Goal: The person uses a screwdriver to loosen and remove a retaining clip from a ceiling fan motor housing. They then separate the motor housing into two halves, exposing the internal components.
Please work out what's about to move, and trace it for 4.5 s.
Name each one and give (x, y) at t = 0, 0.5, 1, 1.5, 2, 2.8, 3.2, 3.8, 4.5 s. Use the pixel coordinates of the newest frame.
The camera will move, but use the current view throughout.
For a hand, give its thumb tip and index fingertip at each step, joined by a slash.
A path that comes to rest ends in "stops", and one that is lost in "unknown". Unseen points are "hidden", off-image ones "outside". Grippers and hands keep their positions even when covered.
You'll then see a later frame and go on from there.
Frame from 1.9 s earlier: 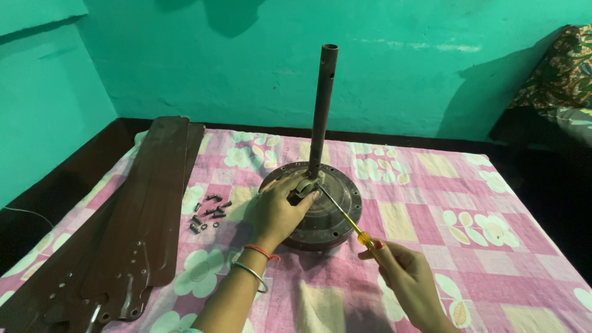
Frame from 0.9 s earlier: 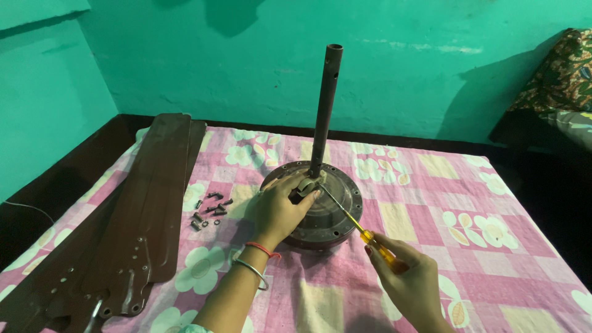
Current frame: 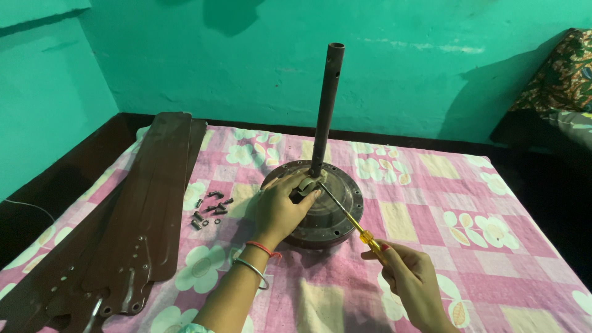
right hand: (381, 245)/(365, 245) (377, 249)/(377, 235) (379, 253)/(378, 236) (380, 248)/(373, 236) (379, 250)/(373, 239) (379, 250)/(380, 231) (380, 250)/(374, 235) stops

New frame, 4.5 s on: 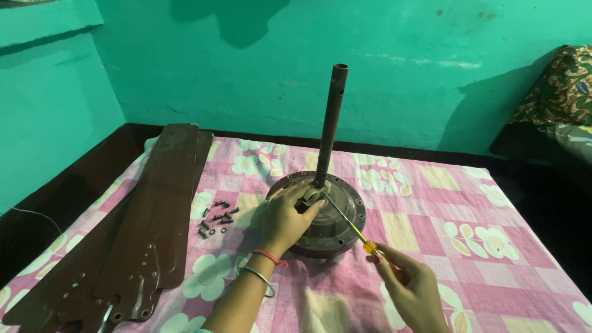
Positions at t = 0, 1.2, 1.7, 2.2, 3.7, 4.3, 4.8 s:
right hand: (381, 265)/(378, 248) (382, 254)/(372, 253) (383, 255)/(376, 259) (385, 264)/(375, 262) (376, 265)/(380, 250) (374, 265)/(372, 247) (376, 264)/(374, 244)

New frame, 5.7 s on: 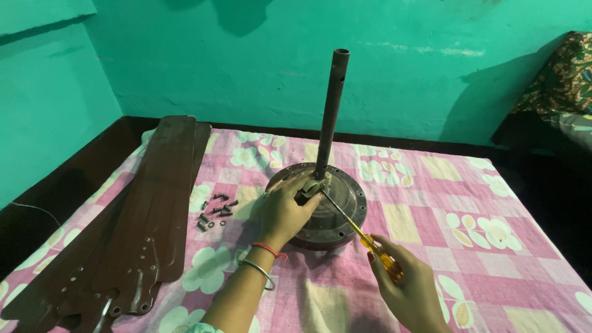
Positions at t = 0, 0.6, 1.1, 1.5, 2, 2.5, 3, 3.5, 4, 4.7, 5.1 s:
yellow-handled screwdriver: (365, 240) (358, 245) (363, 247) (363, 248) (369, 241) (379, 229) (391, 228) (408, 234) (397, 244) stops
small metal screw: hidden hidden hidden hidden (322, 204) (322, 204) (322, 204) (322, 204) (322, 204) (307, 194) (316, 189)
left hand: (321, 195)/(318, 175) (321, 194)/(319, 175) (321, 195)/(318, 178) (321, 195)/(317, 179) (313, 195)/(316, 179) (311, 195)/(316, 179) (310, 195)/(313, 179) (309, 192)/(314, 174) (311, 194)/(313, 176) (313, 191)/(304, 178) (312, 190)/(307, 185)
right hand: (373, 260)/(373, 237) (367, 264)/(367, 240) (372, 264)/(369, 247) (372, 263)/(367, 247) (378, 260)/(377, 238) (385, 244)/(384, 223) (398, 242)/(400, 218) (413, 248)/(406, 230) (392, 240)/(391, 227) (323, 204)/(327, 197) (328, 199)/(332, 190)

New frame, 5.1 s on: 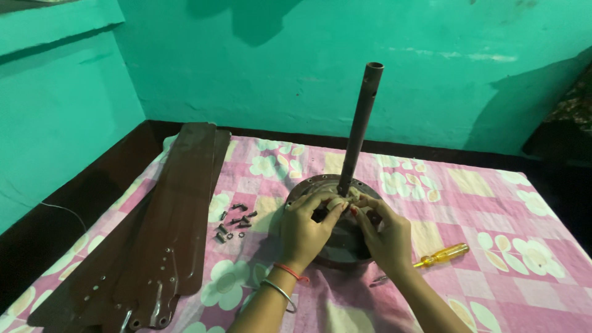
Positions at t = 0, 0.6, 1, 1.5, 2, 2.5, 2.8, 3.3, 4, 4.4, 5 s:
beige plastic retaining clip: (338, 202) (302, 204) (246, 218) (234, 234) (222, 251) stops
round fan motor housing with rod: (337, 221) (337, 221) (337, 221) (337, 221) (337, 221) (337, 221) (337, 221) (337, 221) (345, 212) (341, 218) (342, 217)
small metal screw: (351, 207) (342, 218) (329, 225) (239, 230) (230, 235) (227, 243) (233, 237) (237, 241) (242, 246) stops
left hand: (342, 203)/(337, 198) (295, 202)/(294, 199) (242, 212)/(244, 208) (231, 219)/(234, 225) (219, 224)/(219, 231) (224, 230)/(221, 237) (225, 220)/(224, 226) (230, 201)/(235, 204) (314, 224)/(295, 197) (296, 207)/(290, 188) (298, 205)/(293, 189)
right hand: (356, 212)/(361, 203) (352, 223)/(353, 214) (339, 228)/(341, 220) (263, 241)/(260, 229) (247, 241)/(243, 235) (243, 251)/(237, 240) (249, 245)/(241, 234) (320, 219)/(315, 207) (342, 204)/(346, 172) (334, 205)/(358, 180) (338, 206)/(367, 181)

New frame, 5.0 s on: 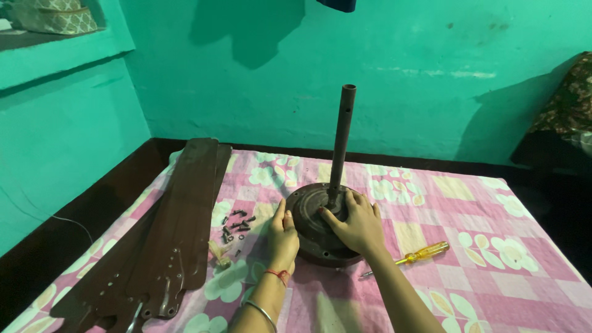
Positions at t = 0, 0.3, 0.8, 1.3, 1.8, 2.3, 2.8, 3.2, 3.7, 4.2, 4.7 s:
left hand: (288, 213)/(284, 199) (290, 209)/(285, 193) (336, 197)/(332, 185) (332, 196)/(329, 188) (332, 198)/(327, 190) (332, 200)/(327, 187) (326, 202)/(328, 190) (325, 203)/(327, 190) (324, 201)/(326, 189) stops
right hand: (323, 212)/(348, 189) (322, 209)/(351, 189) (327, 214)/(350, 188) (330, 216)/(344, 187) (330, 217)/(346, 188) (327, 217)/(352, 192) (343, 191)/(338, 189) (342, 190)/(344, 193) (342, 190)/(341, 194) (342, 191)/(341, 192) (339, 194)/(334, 182)

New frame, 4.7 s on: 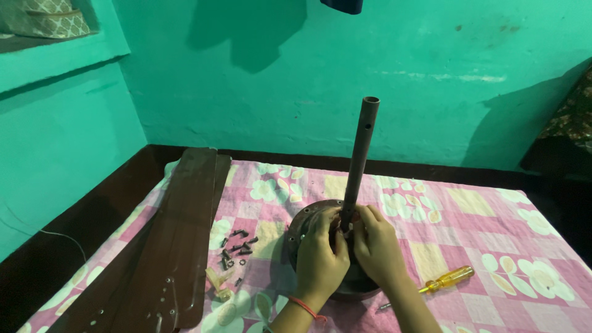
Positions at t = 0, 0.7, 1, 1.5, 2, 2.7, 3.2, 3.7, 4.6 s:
right hand: (356, 220)/(350, 205) (365, 225)/(354, 206) (358, 224)/(358, 216) (360, 225)/(359, 217) (376, 226)/(351, 218) (356, 220)/(353, 219) (357, 197)/(353, 222) (365, 224)/(359, 211) (360, 216)/(352, 206)

